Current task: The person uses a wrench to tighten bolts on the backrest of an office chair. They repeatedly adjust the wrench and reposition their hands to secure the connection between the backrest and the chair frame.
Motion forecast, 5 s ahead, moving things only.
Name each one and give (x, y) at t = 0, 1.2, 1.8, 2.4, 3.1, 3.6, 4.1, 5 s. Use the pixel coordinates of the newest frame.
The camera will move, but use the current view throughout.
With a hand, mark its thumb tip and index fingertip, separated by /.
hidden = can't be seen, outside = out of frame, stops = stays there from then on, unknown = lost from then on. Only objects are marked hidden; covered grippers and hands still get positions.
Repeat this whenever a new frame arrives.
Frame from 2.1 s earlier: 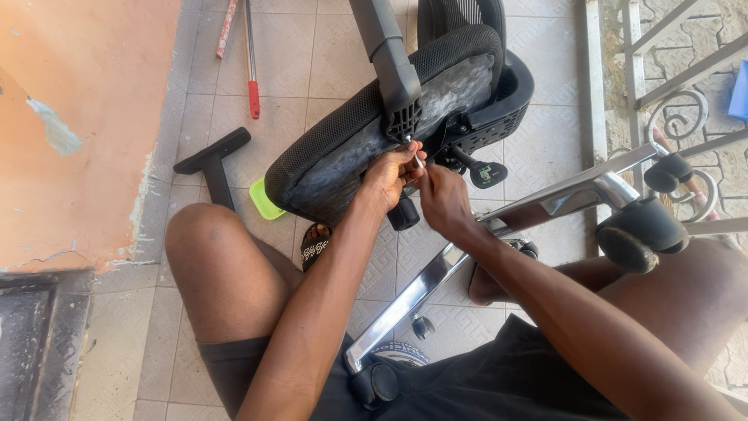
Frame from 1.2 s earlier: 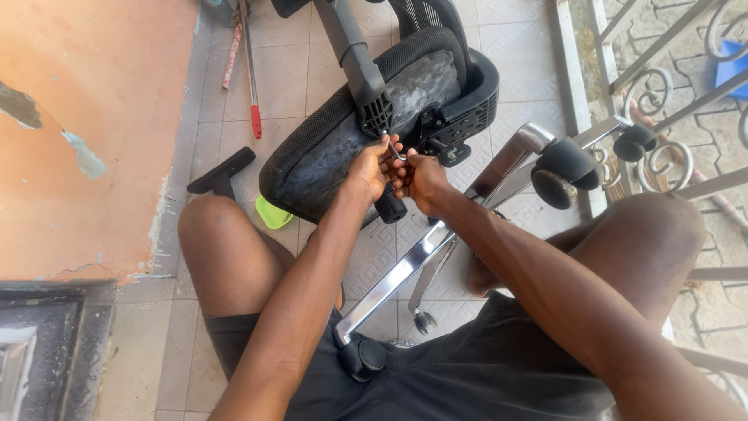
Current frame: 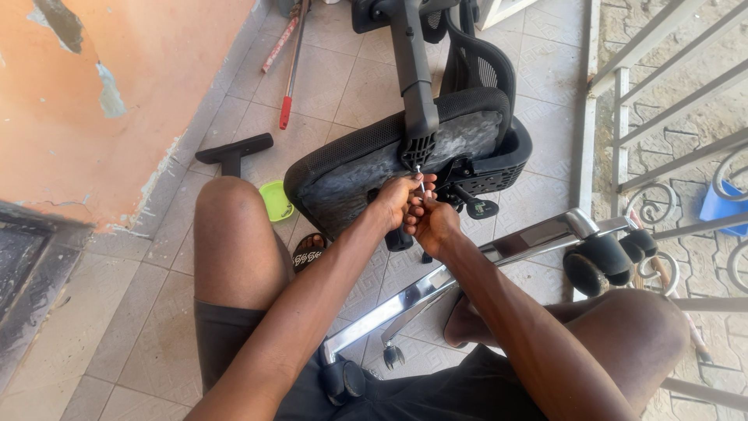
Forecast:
right hand: (428, 191)/(415, 201) (421, 196)/(421, 195) (442, 199)/(430, 210) (427, 198)/(413, 211) (444, 193)/(426, 206) (441, 206)/(424, 214) (425, 192)/(427, 199) (438, 198)/(424, 210)

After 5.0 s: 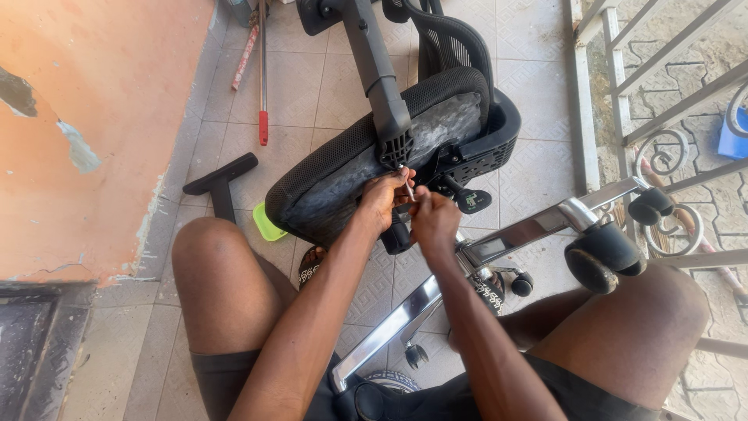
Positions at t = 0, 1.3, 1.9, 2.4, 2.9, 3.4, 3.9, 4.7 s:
right hand: (424, 193)/(413, 207) (407, 199)/(413, 202) (416, 193)/(411, 195) (415, 200)/(407, 203) (424, 191)/(411, 206) (417, 198)/(415, 211) (419, 193)/(414, 213) (423, 192)/(417, 199)

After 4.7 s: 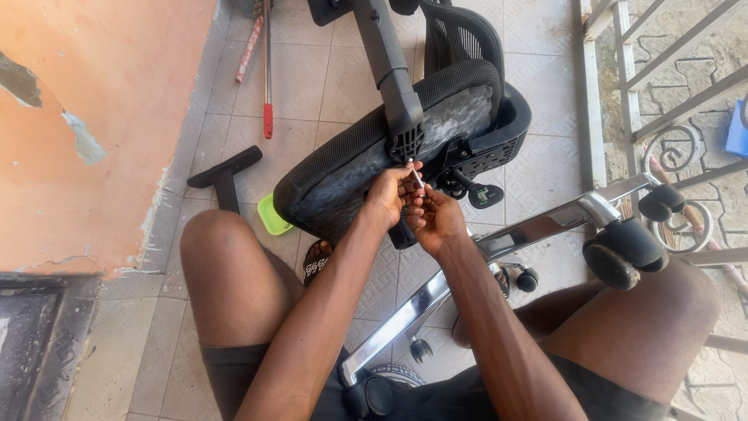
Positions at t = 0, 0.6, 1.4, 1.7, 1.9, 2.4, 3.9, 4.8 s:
right hand: (430, 187)/(424, 194) (434, 189)/(426, 202) (434, 185)/(421, 200) (430, 183)/(418, 197) (431, 184)/(418, 197) (428, 183)/(419, 191) (426, 188)/(421, 205) (436, 173)/(423, 197)

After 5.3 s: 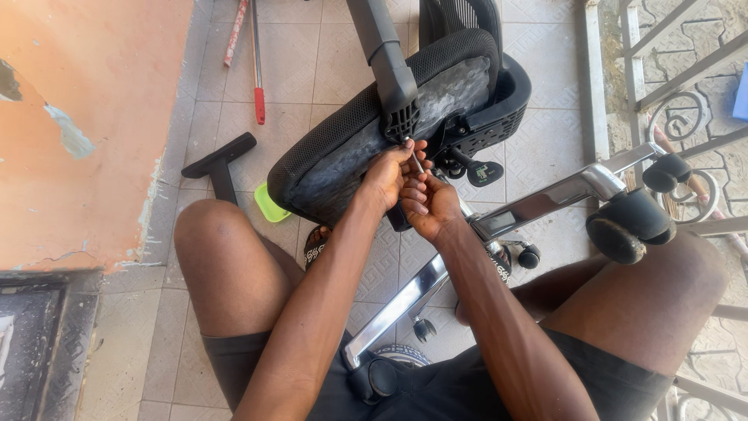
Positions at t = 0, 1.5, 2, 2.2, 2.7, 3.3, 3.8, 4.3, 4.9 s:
right hand: (430, 164)/(417, 178) (419, 172)/(413, 192) (431, 161)/(422, 181) (424, 166)/(416, 168) (426, 163)/(413, 169) (419, 173)/(417, 176) (435, 164)/(417, 184) (423, 168)/(420, 192) (441, 160)/(431, 175)

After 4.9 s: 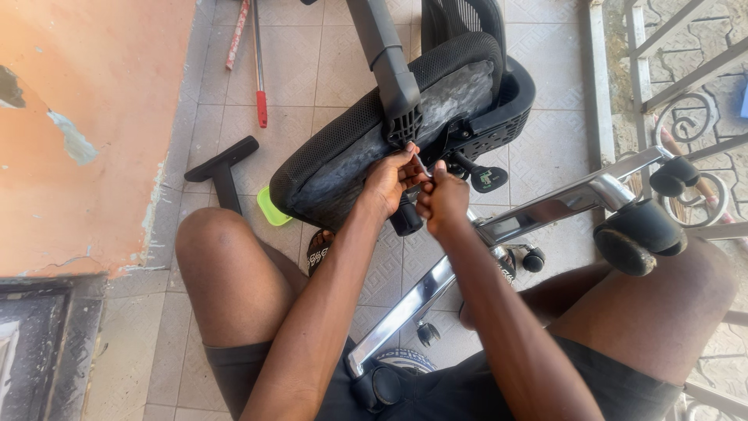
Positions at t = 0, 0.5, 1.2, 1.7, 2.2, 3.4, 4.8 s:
right hand: (443, 164)/(433, 179) (422, 170)/(409, 184) (434, 164)/(419, 172) (427, 175)/(417, 180) (442, 162)/(429, 179) (423, 173)/(422, 187) (439, 167)/(422, 176)

